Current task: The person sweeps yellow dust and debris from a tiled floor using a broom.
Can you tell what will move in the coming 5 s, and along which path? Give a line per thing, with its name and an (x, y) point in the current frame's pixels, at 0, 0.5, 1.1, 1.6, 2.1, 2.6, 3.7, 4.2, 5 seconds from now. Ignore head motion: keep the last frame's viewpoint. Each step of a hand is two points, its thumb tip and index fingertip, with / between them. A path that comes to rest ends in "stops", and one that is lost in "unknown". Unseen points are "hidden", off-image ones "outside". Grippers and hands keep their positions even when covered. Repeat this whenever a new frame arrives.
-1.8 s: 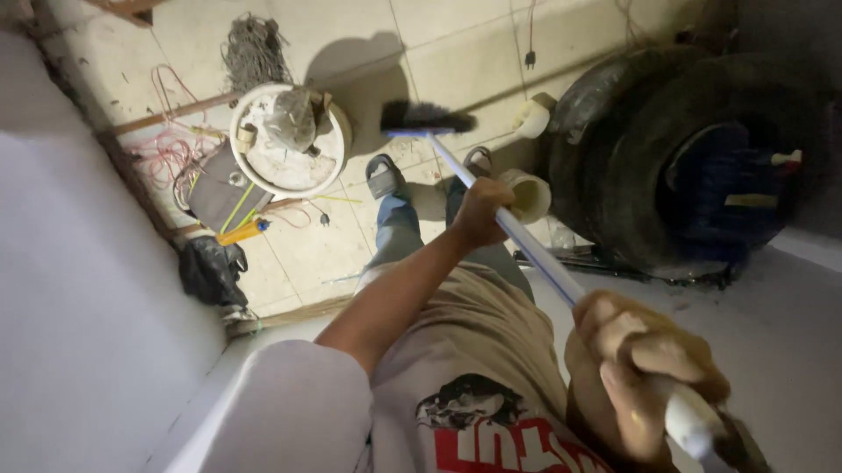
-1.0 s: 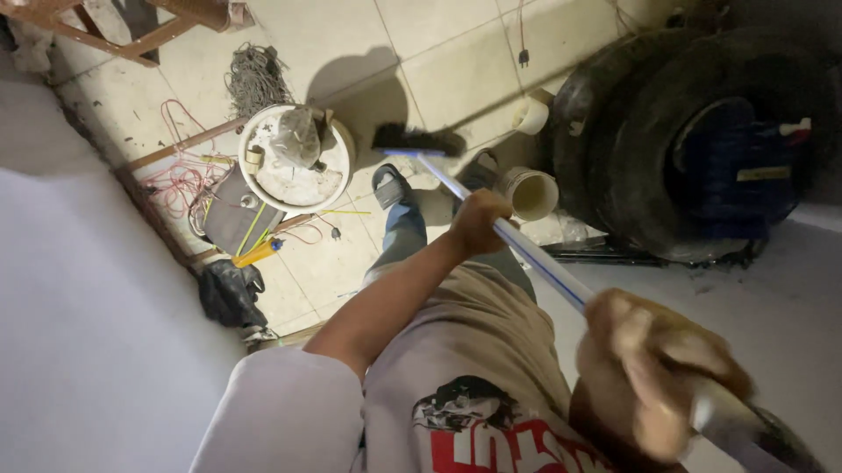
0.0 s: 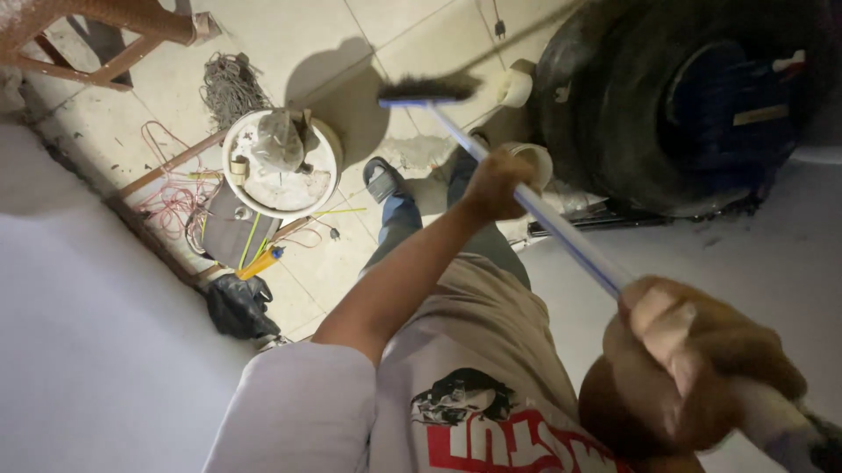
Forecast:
broom with blue-white handle and black bristles: (526, 197) (494, 235) (483, 252) (494, 326) (453, 323) (512, 288) (452, 366) (469, 368) (400, 428)
left hand: (535, 189)/(522, 190) (506, 215)/(495, 217) (483, 212)/(471, 212) (500, 288)/(489, 292) (466, 276)/(454, 282) (507, 255)/(499, 252) (457, 330)/(451, 324) (473, 321)/(461, 313) (421, 373)/(410, 370)
right hand: (666, 324)/(668, 322) (583, 329)/(588, 354) (531, 370)/(557, 385) outside (481, 472)/outside (577, 441)/(581, 459) outside outside outside

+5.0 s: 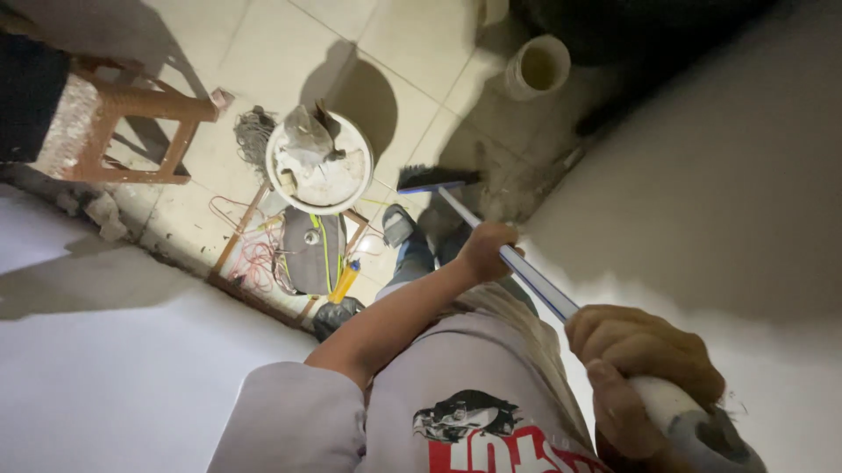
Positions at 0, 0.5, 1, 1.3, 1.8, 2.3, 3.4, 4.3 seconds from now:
broom with blue-white handle and black bristles: (513, 260) (444, 187) (429, 23) outside outside outside outside outside
left hand: (521, 248)/(508, 249) (479, 177)/(466, 181) (449, 50)/(436, 57) outside outside outside outside outside
right hand: (596, 366)/(605, 376) (473, 274)/(491, 276) outside/(496, 19) outside outside outside unknown

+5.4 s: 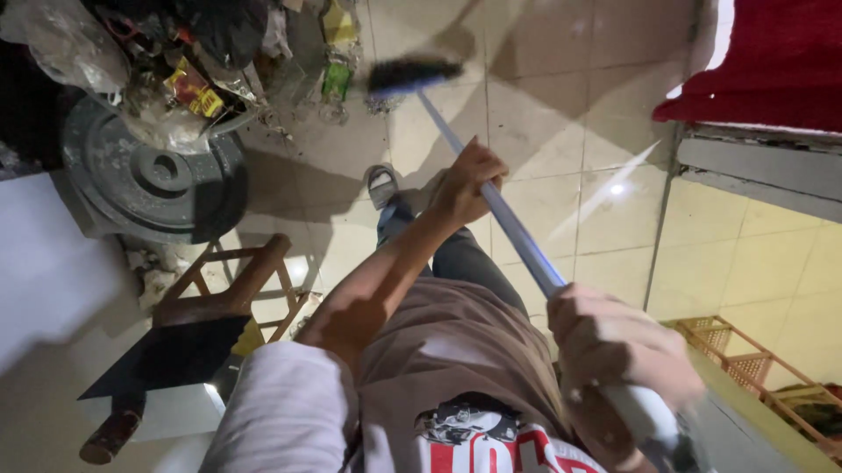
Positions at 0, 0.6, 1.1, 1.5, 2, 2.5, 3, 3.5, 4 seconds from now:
broom with blue-white handle and black bristles: (500, 208) (477, 215) (486, 212) (486, 261) (494, 257) (480, 290) (490, 370) (436, 374) (365, 347)
green wrapper: (337, 81) (337, 81) (337, 81) (337, 81) (337, 81) (337, 81) (353, 260) (339, 285) (299, 261)
left hand: (495, 181)/(497, 180) (485, 191)/(484, 186) (488, 180)/(482, 181) (491, 243)/(492, 229) (504, 224)/(498, 223) (478, 229)/(471, 229) (494, 304)/(490, 304) (452, 305)/(448, 306) (367, 269)/(374, 268)
right hand: (559, 374)/(574, 373) (520, 361)/(541, 358) (528, 337)/(544, 335) (558, 469)/(580, 461) (523, 409)/(537, 412) (519, 458)/(520, 434) outside outside outside

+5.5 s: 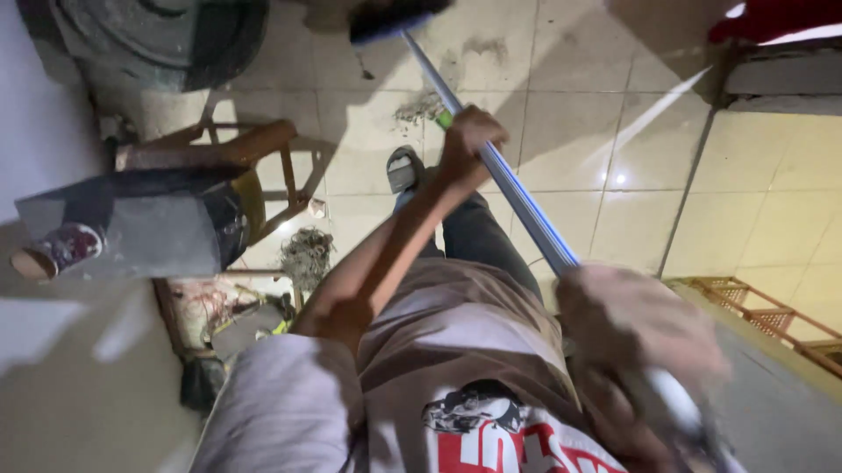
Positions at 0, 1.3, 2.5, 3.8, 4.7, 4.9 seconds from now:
broom with blue-white handle and black bristles: (500, 171) (538, 306) (599, 294) (605, 211) (599, 298) (570, 263)
green wrapper: (445, 120) (445, 120) (445, 120) (445, 120) (445, 120) (466, 169)
left hand: (501, 148)/(501, 141) (522, 262)/(518, 266) (577, 262)/(564, 259) (596, 172)/(592, 168) (575, 246)/(560, 247) (557, 224)/(547, 224)
right hand: (585, 368)/(590, 372) outside outside (638, 313)/(631, 311) (709, 451)/(694, 451) (622, 329)/(601, 329)

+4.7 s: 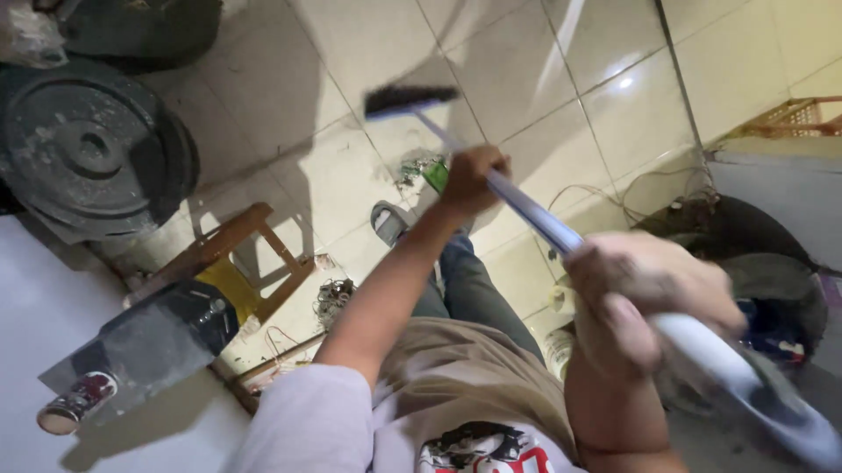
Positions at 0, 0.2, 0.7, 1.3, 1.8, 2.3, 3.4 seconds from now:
broom with blue-white handle and black bristles: (513, 197) (487, 179) (490, 289) (500, 318) (547, 413) (566, 380) (587, 404)
green wrapper: (435, 173) (440, 180) (451, 196) (470, 261) (486, 320) (497, 296) (508, 308)
left hand: (507, 161)/(493, 171) (484, 151)/(474, 157) (480, 242)/(475, 247) (493, 263)/(485, 267) (534, 337)/(527, 346) (546, 317)/(537, 325) (565, 351)/(555, 358)
right hand: (617, 296)/(620, 306) (517, 214)/(508, 227) (511, 409)/(531, 388) (539, 426)/(551, 413) outside outside outside

